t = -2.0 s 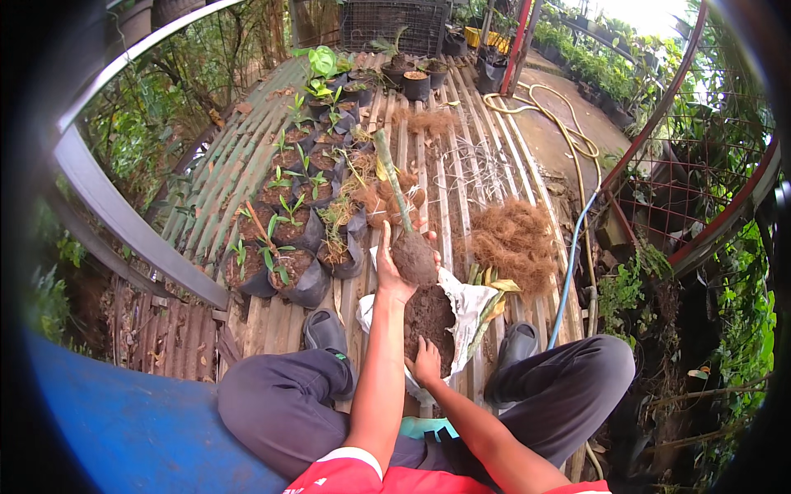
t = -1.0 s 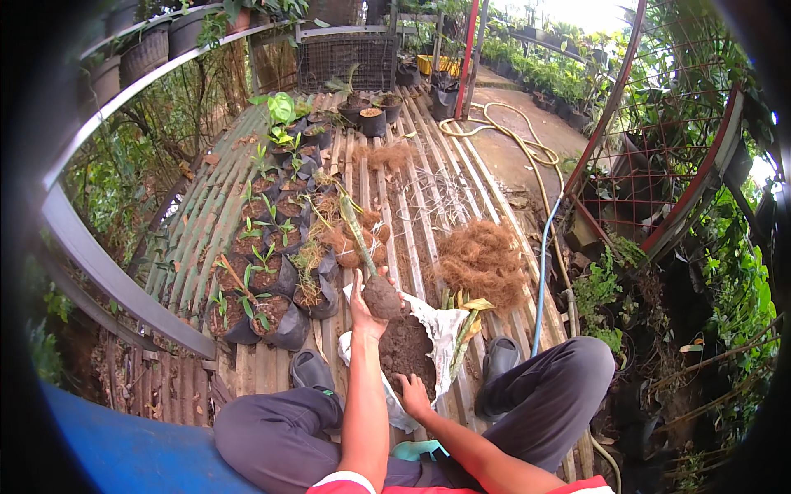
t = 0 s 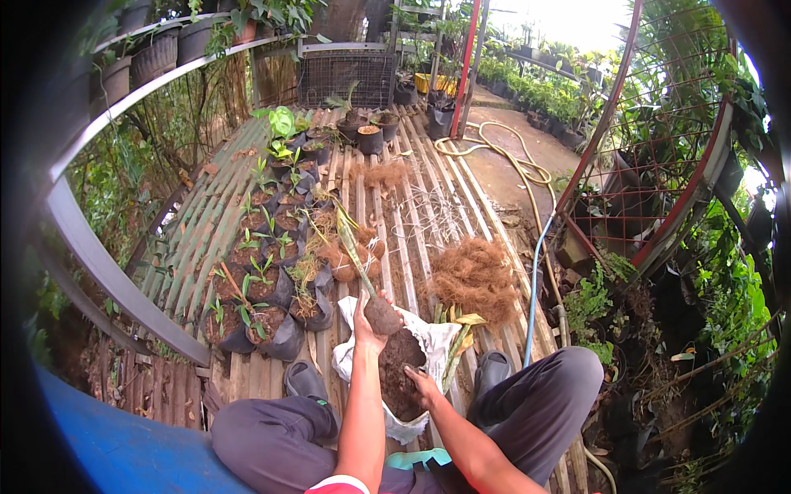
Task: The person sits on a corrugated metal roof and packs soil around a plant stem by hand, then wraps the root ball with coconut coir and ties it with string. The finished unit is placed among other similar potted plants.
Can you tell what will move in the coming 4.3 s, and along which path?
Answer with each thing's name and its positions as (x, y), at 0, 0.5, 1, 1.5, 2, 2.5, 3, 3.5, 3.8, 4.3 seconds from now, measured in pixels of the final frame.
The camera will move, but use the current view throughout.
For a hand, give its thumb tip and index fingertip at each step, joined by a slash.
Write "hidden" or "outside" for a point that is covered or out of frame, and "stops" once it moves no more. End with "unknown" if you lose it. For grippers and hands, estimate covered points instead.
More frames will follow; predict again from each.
soil ball with green plant stem: (382, 315) (389, 332) (391, 340) (400, 356) (406, 361) (401, 362) (395, 368) (399, 368) (397, 366) (414, 349)
left hand: (360, 292)/(382, 293) (369, 309)/(392, 313) (380, 314)/(396, 322) (406, 337)/(406, 345) (408, 343)/(399, 345) (403, 347)/(403, 350) (398, 357)/(402, 361) (398, 358)/(403, 359) (397, 350)/(397, 361) (435, 346)/(425, 330)
right hand: (404, 370)/(405, 369) (407, 368)/(404, 371) (420, 356)/(414, 364) (415, 348)/(415, 348) (415, 346)/(410, 347) (412, 346)/(409, 345) (389, 355)/(402, 348) (410, 350)/(405, 348) (406, 352)/(393, 353) (431, 339)/(418, 333)

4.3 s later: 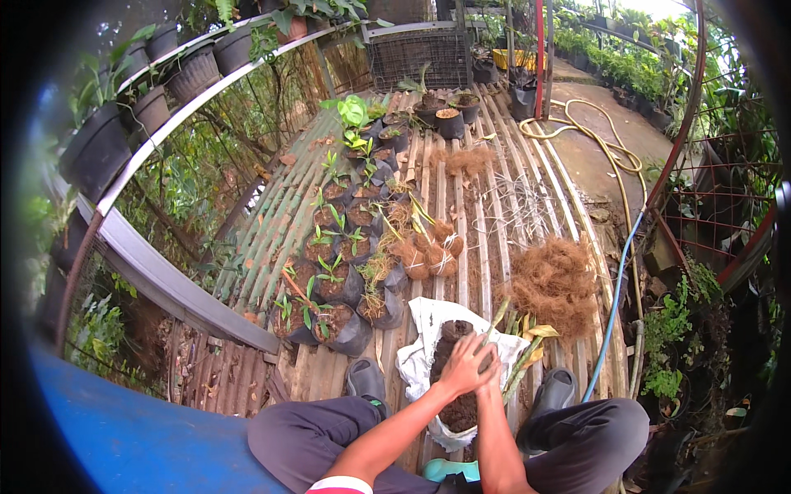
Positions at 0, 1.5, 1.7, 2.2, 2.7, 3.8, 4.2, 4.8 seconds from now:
soil ball with green plant stem: (477, 359) (461, 360) (461, 363) (461, 363) (472, 362) (470, 373) (473, 367) (481, 366)
left hand: (497, 363)/(489, 344) (469, 348)/(464, 349) (467, 353)/(463, 352) (469, 357)/(466, 354) (481, 357)/(474, 354) (483, 374)/(485, 367) (488, 371)/(478, 344) (493, 352)/(486, 350)
right hand: (498, 349)/(487, 340) (476, 346)/(470, 337) (486, 344)/(472, 336) (486, 342)/(474, 337) (492, 339)/(470, 337) (473, 352)/(462, 347) (476, 348)/(467, 345) (508, 336)/(494, 328)

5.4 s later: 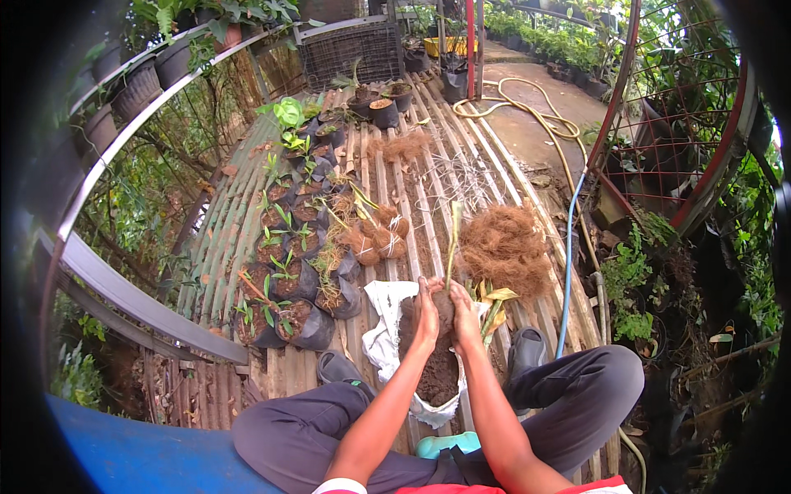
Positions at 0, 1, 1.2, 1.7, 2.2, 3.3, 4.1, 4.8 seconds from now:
soil ball with green plant stem: (442, 311) (440, 329) (453, 331) (451, 320) (467, 307) (452, 293) (432, 310) (434, 317)
left hand: (419, 279)/(432, 281) (443, 321)/(441, 312) (466, 331)/(464, 311) (465, 319)/(469, 308) (481, 321)/(484, 285) (416, 284)/(431, 275) (416, 291)/(431, 291) (424, 296)/(432, 296)
right hand: (459, 288)/(447, 281) (454, 310)/(443, 312) (471, 312)/(455, 306) (465, 295)/(454, 293) (478, 285)/(463, 281) (472, 274)/(461, 274) (442, 287)/(433, 284) (453, 289)/(443, 286)

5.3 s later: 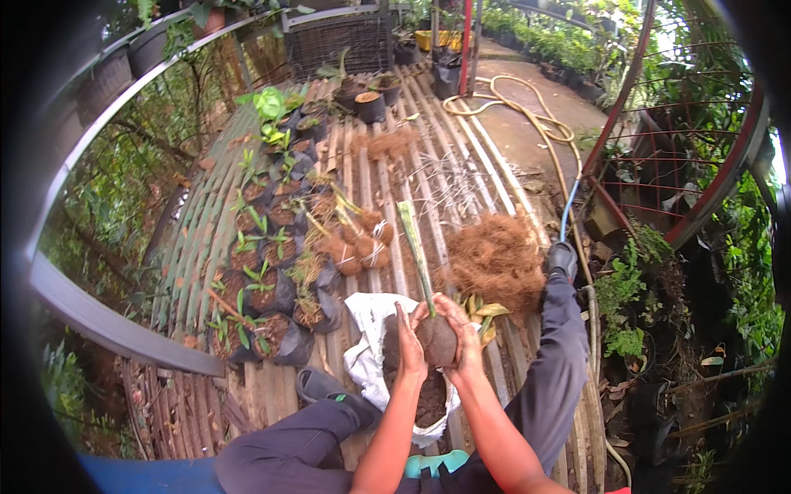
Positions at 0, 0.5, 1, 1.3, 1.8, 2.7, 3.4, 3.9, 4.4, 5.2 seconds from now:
soil ball with green plant stem: (436, 340) (443, 340) (436, 336) (444, 341) (437, 336) (348, 333) (359, 334) (378, 339) (386, 344) (421, 349)
handful of dark soil: hidden hidden hidden hidden hidden hidden hidden hidden (427, 380) (448, 341)
left hand: (393, 307)/(425, 305) (429, 311)/(436, 315) (428, 308)/(433, 303) (445, 321)/(443, 316) (420, 312)/(435, 312) (307, 312)/(339, 305) (325, 310)/(350, 305) (348, 309)/(373, 308) (359, 314)/(385, 316) (401, 324)/(416, 331)
right hand: (449, 315)/(444, 299) (474, 305)/(454, 305) (454, 307)/(446, 298) (473, 301)/(451, 300) (476, 296)/(447, 296) (416, 370)/(442, 357) (400, 383)/(423, 360) (416, 390)/(420, 376) (432, 366)/(425, 367) (463, 329)/(455, 329)

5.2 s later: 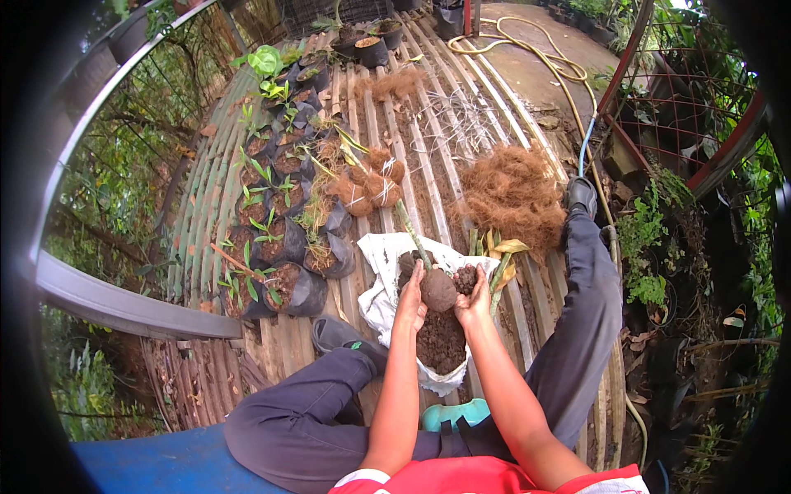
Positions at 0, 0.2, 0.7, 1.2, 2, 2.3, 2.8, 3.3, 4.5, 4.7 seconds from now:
soil ball with green plant stem: (438, 289) (425, 293) (429, 295) (435, 302) (432, 304) (436, 302) (445, 300) (433, 306) (434, 306) (434, 296)
handful of dark soil: (466, 279) (456, 277) (446, 282) hidden hidden hidden hidden hidden hidden hidden
left hand: (415, 262)/(432, 270) (397, 265)/(426, 270) (412, 268)/(427, 271) (436, 277)/(435, 284) (425, 286)/(432, 283) (428, 277)/(439, 275) (455, 283)/(443, 273) (445, 297)/(431, 292) (428, 291)/(425, 290) (423, 278)/(419, 270)
right hand: (482, 266)/(472, 267) (471, 259)/(460, 261) (449, 269)/(438, 272) (447, 285)/(443, 280) (436, 277)/(443, 265) (449, 271)/(440, 265) (456, 283)/(438, 279) (442, 283)/(428, 277) (446, 274)/(426, 277) (442, 266)/(429, 262)

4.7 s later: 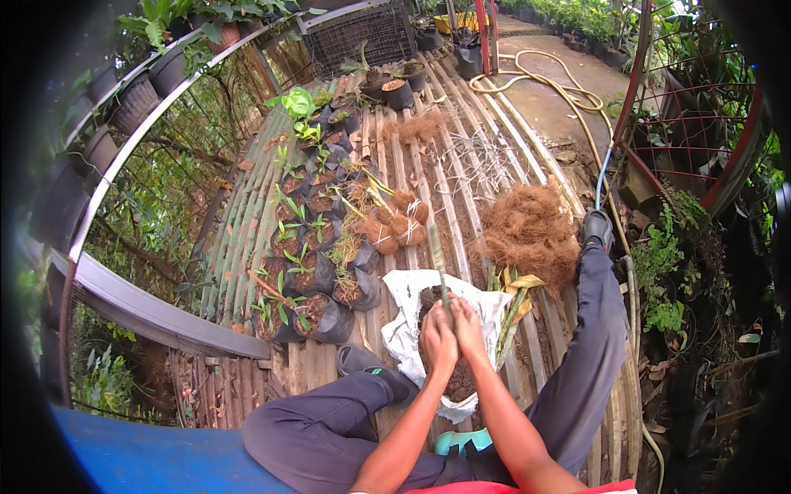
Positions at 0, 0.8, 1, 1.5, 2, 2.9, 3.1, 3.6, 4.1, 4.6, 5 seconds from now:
soil ball with green plant stem: (449, 327) (452, 338) (454, 338) (451, 331) (462, 350) (477, 319) (467, 320) (467, 319) (475, 319) (472, 314) (458, 317)
left hand: (438, 310)/(436, 303) (464, 335)/(465, 325) (465, 333)/(465, 324) (456, 321)/(452, 307) (471, 340)/(473, 332) (476, 307)/(450, 284) (438, 297)/(456, 299) (439, 296)/(456, 298) (486, 314)/(484, 300) (430, 289)/(442, 278) (454, 300)/(461, 297)
right hand: (457, 300)/(446, 296) (455, 311)/(438, 316) (459, 311)/(444, 309) (463, 308)/(450, 305) (467, 322)/(455, 320) (498, 302)/(484, 296) (483, 300)/(483, 283) (490, 298)/(476, 295) (492, 301)/(480, 287) (490, 298)/(483, 281) (468, 300)/(466, 288)

